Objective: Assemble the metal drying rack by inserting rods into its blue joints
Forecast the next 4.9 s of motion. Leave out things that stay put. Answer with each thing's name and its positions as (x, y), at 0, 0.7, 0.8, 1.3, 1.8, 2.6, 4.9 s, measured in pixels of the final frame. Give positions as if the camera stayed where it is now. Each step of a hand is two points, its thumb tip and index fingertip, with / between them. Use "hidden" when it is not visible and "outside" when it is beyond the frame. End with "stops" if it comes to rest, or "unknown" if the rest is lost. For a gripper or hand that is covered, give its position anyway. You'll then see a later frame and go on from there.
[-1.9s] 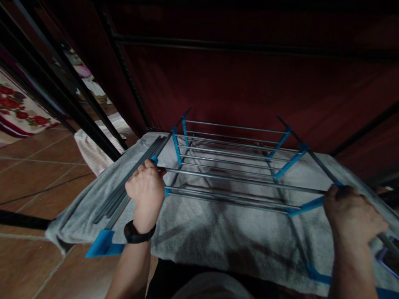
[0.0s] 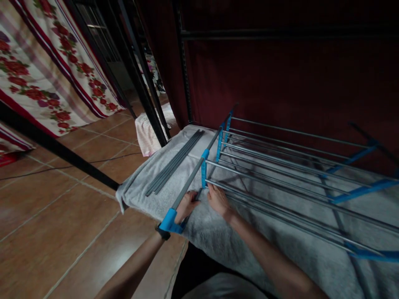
metal drying rack with blue joints: (274, 179) (272, 174) (273, 172) (272, 171) (273, 171) (275, 173) (275, 175)
right hand: (209, 193)/(205, 183) (207, 186)/(203, 185) stops

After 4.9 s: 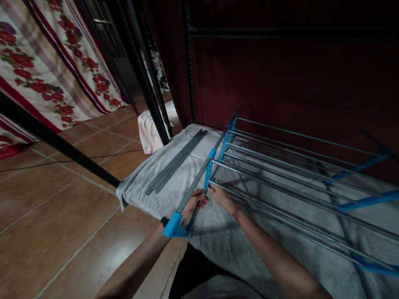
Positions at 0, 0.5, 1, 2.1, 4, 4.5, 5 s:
metal drying rack with blue joints: (279, 179) (280, 179) (278, 180) (277, 181) (268, 178) (282, 181) (289, 185)
left hand: (208, 195)/(207, 195) (201, 207)/(202, 214) (202, 205)/(202, 212) (205, 203)/(199, 209) (216, 146)/(219, 152) (220, 146)/(221, 153) (220, 144)/(221, 154)

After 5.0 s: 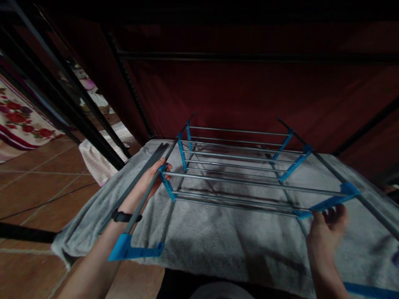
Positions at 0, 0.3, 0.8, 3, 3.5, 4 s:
left hand: (167, 158)/(171, 167) (163, 159)/(169, 167) (151, 198)/(152, 197) unknown

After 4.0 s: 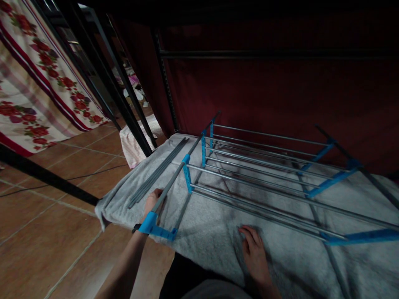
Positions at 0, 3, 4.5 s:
gray metal rod: hidden (106, 157) (200, 183)
left hand: (164, 196)/(164, 194) (152, 219)/(148, 229) (170, 245)/(171, 250)

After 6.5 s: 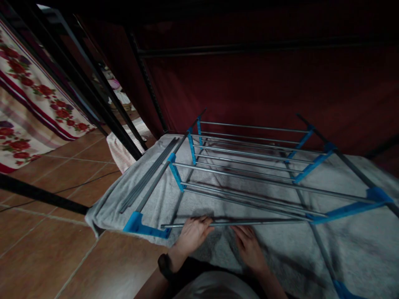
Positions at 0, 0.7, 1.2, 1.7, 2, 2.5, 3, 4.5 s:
gray metal rod: (236, 223) (234, 218) (232, 218) (234, 216) (235, 215) (235, 215) (234, 215) (230, 213)
left hand: (212, 229)/(213, 226) (207, 223)/(208, 222) (207, 219)/(209, 216) (210, 214)/(213, 213) (213, 214)/(217, 213) (215, 215)/(219, 212) stops
right hand: (238, 237)/(229, 227) (256, 231)/(249, 217) (262, 228)/(256, 219) (262, 228)/(256, 219) (262, 227)/(256, 219) (263, 227)/(256, 218) (262, 227)/(256, 218) (264, 226)/(261, 218)

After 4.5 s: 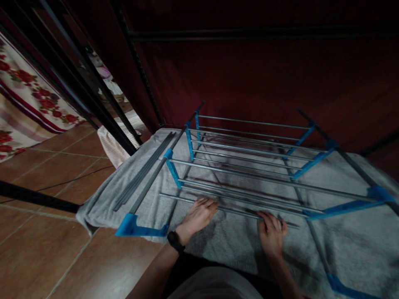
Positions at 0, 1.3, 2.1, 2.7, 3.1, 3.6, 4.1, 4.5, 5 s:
gray metal rod: (228, 210) (230, 198) (234, 194) (235, 193) (234, 191) (234, 188) (234, 185) (235, 185) (243, 191)
left hand: (216, 211)/(219, 208) (224, 201)/(225, 196) (232, 196)/(233, 191) (233, 195)/(234, 190) (233, 195)/(234, 190) (233, 191)/(235, 187) (235, 188)/(238, 184) (235, 187)/(238, 184) (227, 190)/(236, 186)
right hand: (262, 222)/(258, 214) (284, 210)/(276, 200) (298, 204)/(291, 194) (301, 203)/(293, 194) (321, 214)/(336, 203) (334, 212)/(351, 202) (332, 211)/(350, 203) (332, 210)/(352, 203) (291, 219)/(300, 204)

